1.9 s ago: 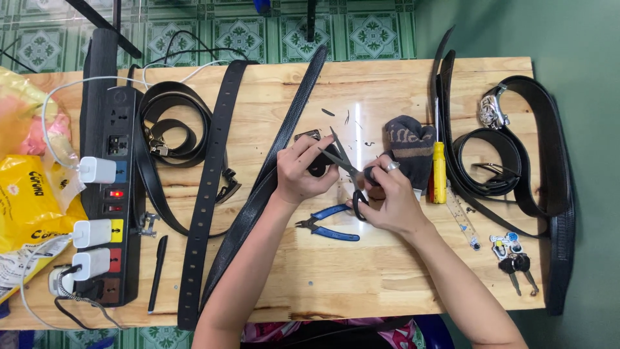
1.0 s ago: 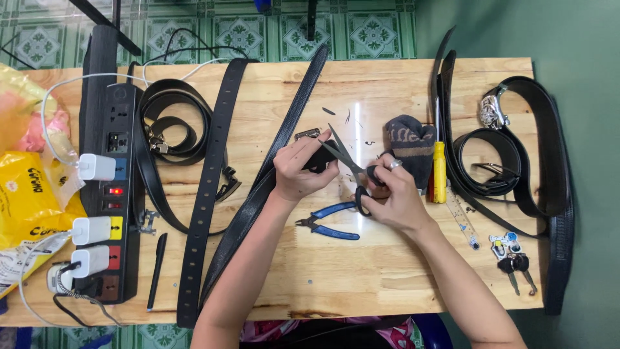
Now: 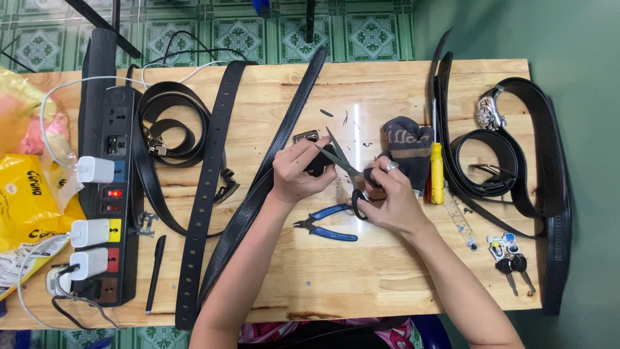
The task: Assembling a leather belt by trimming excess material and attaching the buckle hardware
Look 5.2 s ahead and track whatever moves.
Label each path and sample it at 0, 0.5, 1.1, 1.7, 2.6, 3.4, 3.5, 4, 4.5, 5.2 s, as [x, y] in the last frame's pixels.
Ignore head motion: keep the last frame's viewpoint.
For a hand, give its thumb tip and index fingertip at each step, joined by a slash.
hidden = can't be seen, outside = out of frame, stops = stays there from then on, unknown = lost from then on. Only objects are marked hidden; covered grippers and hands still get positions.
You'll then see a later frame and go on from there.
left hand: [326, 156]/[330, 140] [330, 159]/[334, 143] [332, 160]/[333, 145] [336, 161]/[338, 147] [336, 162]/[340, 146] [334, 162]/[338, 147] [335, 163]/[339, 147] stops

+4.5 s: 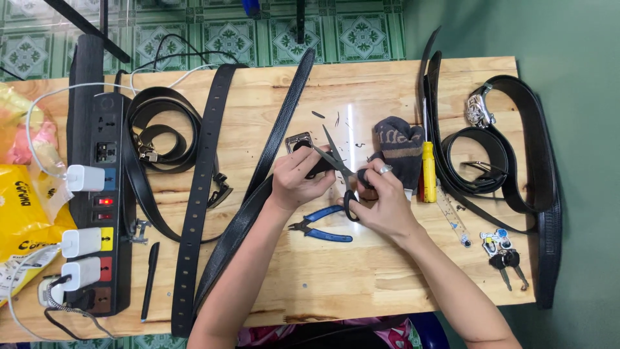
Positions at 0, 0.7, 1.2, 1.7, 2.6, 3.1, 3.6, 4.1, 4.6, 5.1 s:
black-handled scissors: [344, 172] [345, 168] [346, 169] [346, 169] [346, 167] [348, 166] [370, 171] [382, 156] [368, 157] [352, 163]
black leather belt strap: [241, 218] [241, 218] [240, 218] [240, 219] [241, 218] [239, 220] [238, 220] [232, 227] [226, 233] [226, 232]
left hand: [331, 160]/[330, 149] [330, 159]/[328, 150] [331, 161]/[330, 154] [331, 158]/[328, 152] [329, 160]/[327, 152] [325, 159]/[325, 147] [330, 156]/[328, 137] [329, 164]/[334, 135] [315, 153]/[316, 136] [322, 152]/[312, 132]
right hand: [348, 200]/[363, 194] [353, 197]/[362, 192] [346, 198]/[362, 192] [345, 196]/[361, 193] [343, 196]/[362, 197] [346, 194]/[368, 197] [351, 188]/[360, 194] [357, 177]/[363, 180] [360, 169]/[371, 192] [347, 180]/[359, 182]

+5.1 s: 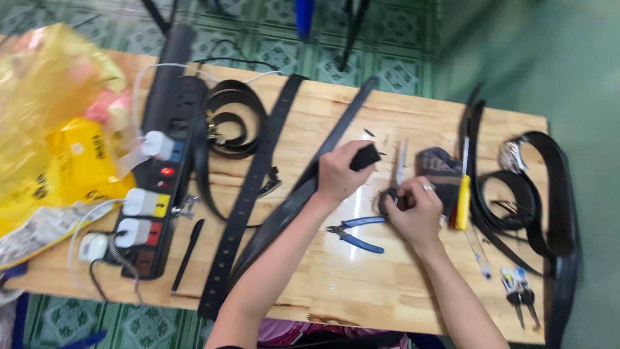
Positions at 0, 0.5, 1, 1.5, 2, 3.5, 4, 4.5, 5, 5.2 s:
black-handled scissors: [399, 180] [403, 175] [408, 173] [393, 181] [393, 188] [389, 191] [392, 192] [390, 191] stops
black leather belt strap: [274, 220] [280, 218] [293, 211] stops
left hand: [374, 165]/[373, 145] [372, 162]/[370, 156] [381, 159]/[374, 166] [380, 156]/[374, 164] [385, 162]/[375, 169] [388, 162]/[384, 166] [392, 162]/[380, 173] stops
right hand: [390, 195]/[403, 198] [392, 189]/[411, 193] [397, 188]/[404, 191] [396, 199]/[407, 198] [396, 210]/[413, 202] [394, 212]/[414, 208] [396, 213]/[416, 206] [396, 215]/[415, 206] [393, 214]/[412, 207] [391, 214]/[410, 207]

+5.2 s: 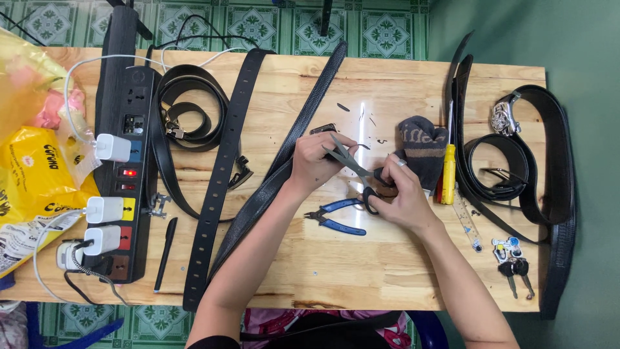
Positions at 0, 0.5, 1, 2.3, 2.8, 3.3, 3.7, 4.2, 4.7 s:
black-handled scissors: [361, 172] [360, 173] [360, 173] [381, 155] [365, 161] [361, 163] stops
left hand: [357, 142]/[346, 157] [359, 144]/[344, 161] [359, 145]/[345, 161] [350, 138]/[346, 138] [349, 140]/[345, 139] [351, 142]/[342, 140] [353, 145]/[345, 148] [355, 142]/[343, 151] [356, 142]/[340, 152]
right hand: [369, 195]/[387, 186] [367, 198]/[385, 187] [368, 195]/[387, 188] [374, 178]/[397, 179] [371, 183]/[393, 177] [368, 186]/[391, 177] stops

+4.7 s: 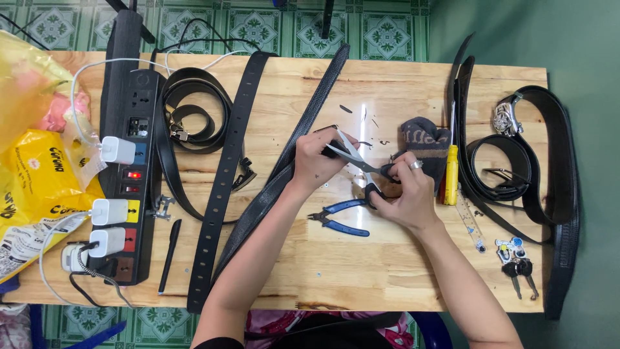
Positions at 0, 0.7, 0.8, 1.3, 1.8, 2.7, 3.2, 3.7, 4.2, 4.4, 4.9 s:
black-handled scissors: [365, 167] [368, 167] [368, 167] [368, 166] [368, 167] [371, 161] [365, 153] [380, 157] [395, 155] stops
black leather belt strap: [261, 205] [260, 205] [260, 204] [262, 203] [262, 203] [260, 204] [255, 208] [251, 211] stops
left hand: [359, 143]/[343, 153] [358, 143]/[344, 152] [357, 145]/[344, 151] [356, 148]/[346, 152] [358, 151]/[355, 147] [353, 144]/[349, 139] [349, 148]/[342, 139] [348, 143]/[340, 131] stops
right hand: [372, 190]/[392, 179] [370, 189]/[395, 183] [371, 188]/[397, 183] [371, 190]/[397, 181] [372, 185]/[393, 182] [374, 184]/[397, 179] [371, 187]/[394, 179] [376, 181]/[396, 178] [377, 171]/[396, 181] [380, 171]/[395, 183] [382, 169]/[397, 185]

